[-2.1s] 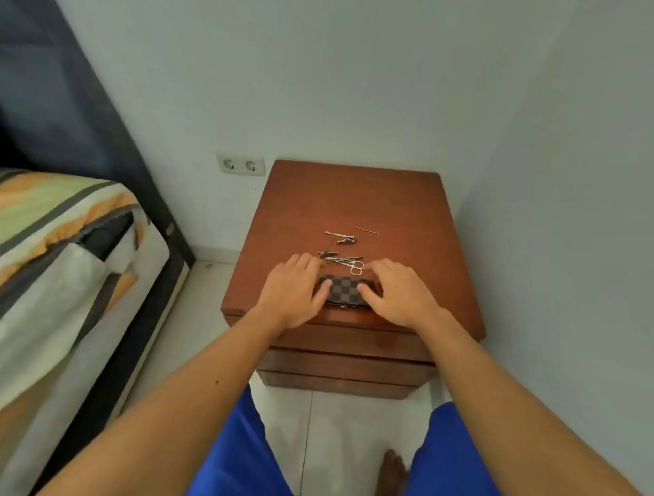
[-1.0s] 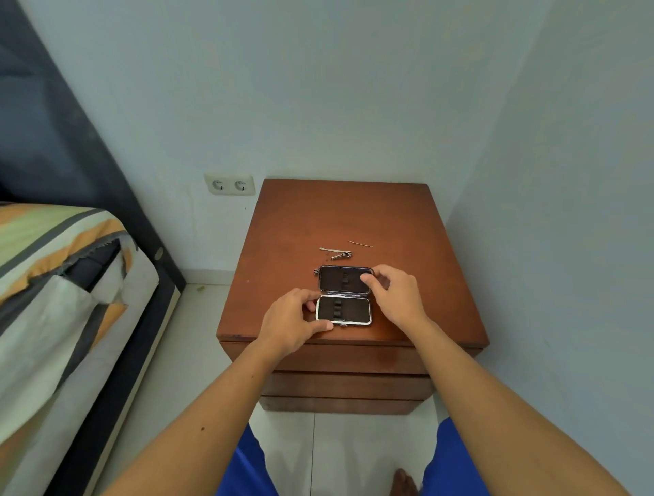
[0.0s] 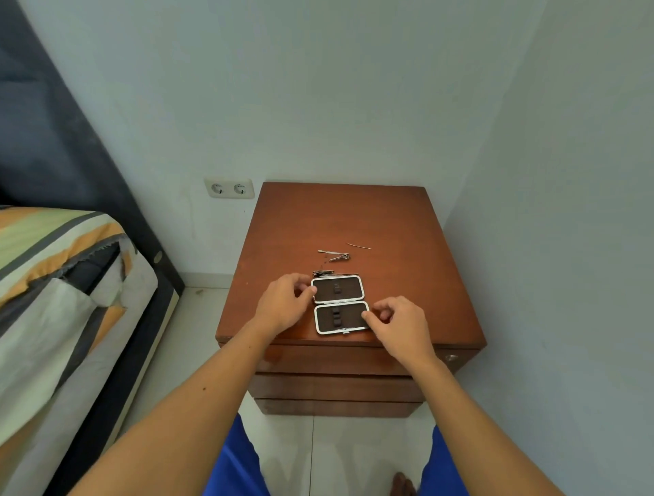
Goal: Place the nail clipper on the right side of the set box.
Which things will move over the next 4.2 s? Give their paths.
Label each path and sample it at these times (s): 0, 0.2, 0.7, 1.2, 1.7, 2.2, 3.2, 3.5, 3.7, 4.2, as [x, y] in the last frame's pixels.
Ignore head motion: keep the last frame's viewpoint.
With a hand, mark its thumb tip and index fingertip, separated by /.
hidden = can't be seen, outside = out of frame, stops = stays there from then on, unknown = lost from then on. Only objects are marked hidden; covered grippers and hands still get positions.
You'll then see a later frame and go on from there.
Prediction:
checkered manicure set case: [339, 304] [341, 304] [348, 319] [345, 314] [347, 315] [342, 311] stops
silver nail clipper: [340, 258] [340, 258] [340, 258] [340, 258] [340, 258] [340, 258] [360, 267] [353, 294] [353, 304] [352, 316]
left hand: [314, 286]/[309, 278] [317, 283]/[314, 277] [323, 326]/[309, 332] [324, 334]/[309, 336] [325, 335]/[311, 336] [309, 287]/[300, 285] [316, 290]/[313, 288] stops
right hand: [365, 312]/[373, 308] [367, 316]/[371, 321] [373, 299]/[371, 302] [361, 292]/[363, 292] [363, 292]/[365, 292] [357, 275]/[356, 273] [363, 263]/[368, 253] [352, 285]/[354, 280] [350, 295]/[351, 290] [353, 329]/[351, 303]

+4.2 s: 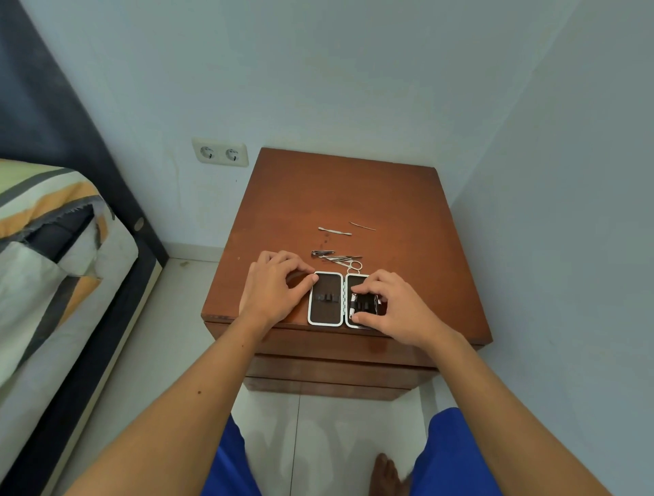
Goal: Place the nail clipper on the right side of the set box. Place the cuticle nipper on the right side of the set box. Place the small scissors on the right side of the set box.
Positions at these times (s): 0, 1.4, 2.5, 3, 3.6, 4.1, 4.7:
silver cuticle nipper: [322, 253] [357, 259] [369, 309] stops
small silver scissors: [346, 264] [346, 264] [346, 264] [346, 264] [345, 265] [347, 265] [368, 264]
left hand: [315, 273]/[312, 271] [327, 323]/[315, 271] stops
right hand: [353, 318]/[352, 290] [359, 254]/[358, 249] [360, 302]/[366, 296] [364, 322]/[366, 301] [349, 268]/[354, 264] [353, 266]/[358, 260] [370, 249]/[367, 245]

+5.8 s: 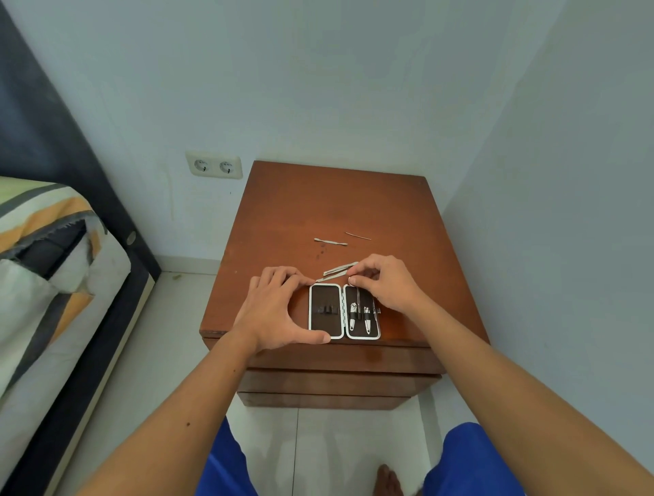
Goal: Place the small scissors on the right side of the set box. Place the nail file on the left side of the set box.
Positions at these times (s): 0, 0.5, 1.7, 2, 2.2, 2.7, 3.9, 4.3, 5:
small silver scissors: [359, 296] [358, 297] [360, 294] [362, 293] [362, 293] [359, 296] [363, 309] [356, 306] [356, 306]
slim pointed metal tool: [339, 269] [339, 269] [339, 269] [339, 269] [339, 269] [339, 269] [339, 269] [339, 269] [349, 258]
right hand: [350, 280]/[348, 276] [349, 284]/[345, 279] [354, 279]/[352, 276] [358, 276]/[356, 274] [358, 279]/[356, 275] [354, 281]/[351, 279] [351, 326]/[350, 289] [351, 280]/[350, 273] [356, 255]/[355, 250]

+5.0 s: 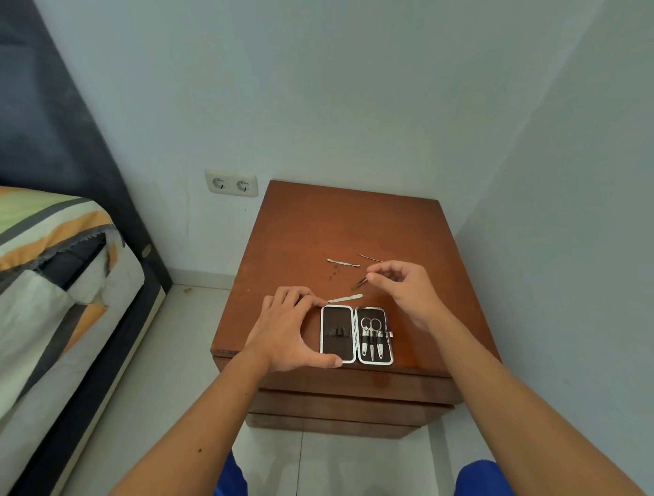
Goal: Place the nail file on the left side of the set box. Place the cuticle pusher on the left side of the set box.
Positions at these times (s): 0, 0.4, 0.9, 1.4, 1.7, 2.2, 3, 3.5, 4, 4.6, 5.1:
slim pointed metal tool: [363, 281] [355, 293] [341, 317] [339, 328] [340, 333] stops
flat metal nail file: [345, 299] [345, 299] [345, 299] [345, 299] [345, 299] [345, 299] [352, 269] [364, 271] [351, 313] [348, 329] [348, 337]
right hand: [369, 278]/[368, 273] [352, 286]/[360, 274] [337, 307]/[343, 294] [337, 339]/[339, 304] [340, 346]/[337, 307] [343, 321]/[345, 303] [366, 276]/[367, 275] [374, 259]/[373, 254] [351, 296]/[350, 293] [345, 337]/[344, 312] [346, 349]/[346, 328]

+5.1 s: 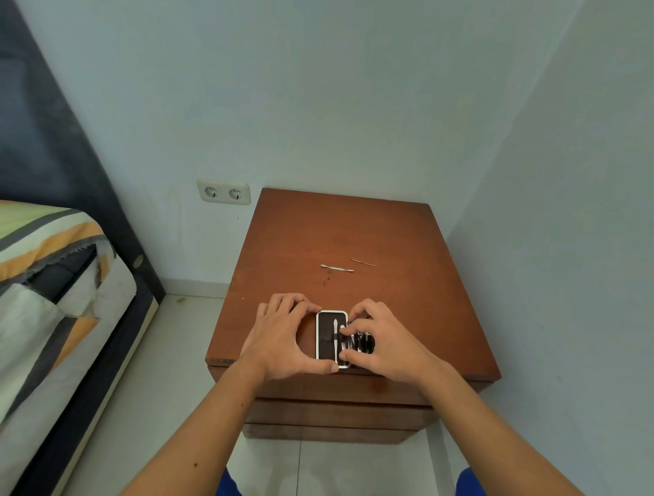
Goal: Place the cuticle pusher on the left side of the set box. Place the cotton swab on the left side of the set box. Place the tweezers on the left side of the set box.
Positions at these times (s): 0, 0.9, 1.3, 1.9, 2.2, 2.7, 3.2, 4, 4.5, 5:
double-ended metal cuticle pusher: [337, 268] [337, 272] [355, 268] [335, 307] [325, 312] [324, 324] [322, 339] stops
thin metal pick: [364, 263] [364, 263] [364, 263] [364, 263] [364, 263] [364, 263] [364, 263] [365, 262] [366, 263] [358, 288]
right hand: [342, 354]/[341, 333] [350, 272]/[349, 276] [362, 278]/[353, 277] [334, 316]/[335, 292] [325, 315]/[329, 295] [323, 326]/[323, 304] [321, 346]/[320, 318] [371, 264]/[371, 265] [377, 266]/[372, 270] [369, 287]/[363, 286]

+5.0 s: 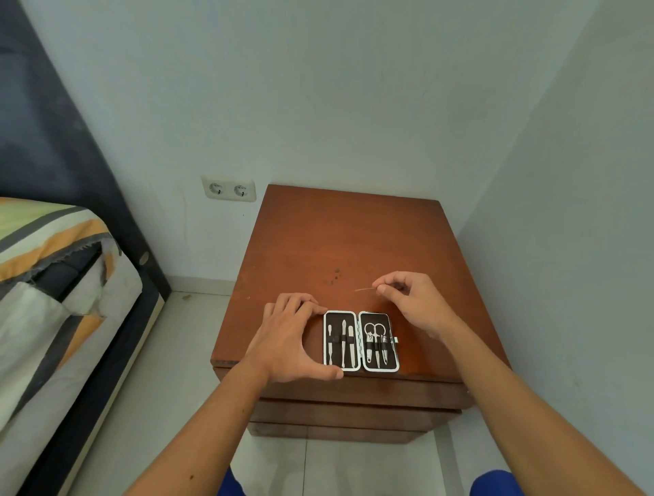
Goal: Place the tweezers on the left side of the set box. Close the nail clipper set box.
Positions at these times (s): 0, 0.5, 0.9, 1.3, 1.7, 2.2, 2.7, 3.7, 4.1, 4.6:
thin metal pick: [368, 288] [346, 324] [340, 321] [338, 323] [338, 323] [336, 330] [337, 343] hidden hidden hidden
left hand: [344, 373]/[327, 309] [344, 374]/[327, 311] [343, 373]/[327, 310] [343, 373]/[326, 310] [343, 373]/[327, 311] [343, 373]/[327, 311] [343, 372]/[327, 312] [328, 323]/[327, 305] [325, 311]/[330, 298] [326, 300]/[337, 308]
right hand: [378, 287]/[372, 287] [355, 305]/[349, 313] [346, 298]/[339, 308] [339, 306]/[333, 310] [337, 316]/[335, 298] [333, 341]/[334, 306] [334, 355]/[336, 322] [393, 357]/[398, 346] [373, 375]/[391, 367] [385, 312]/[381, 306]

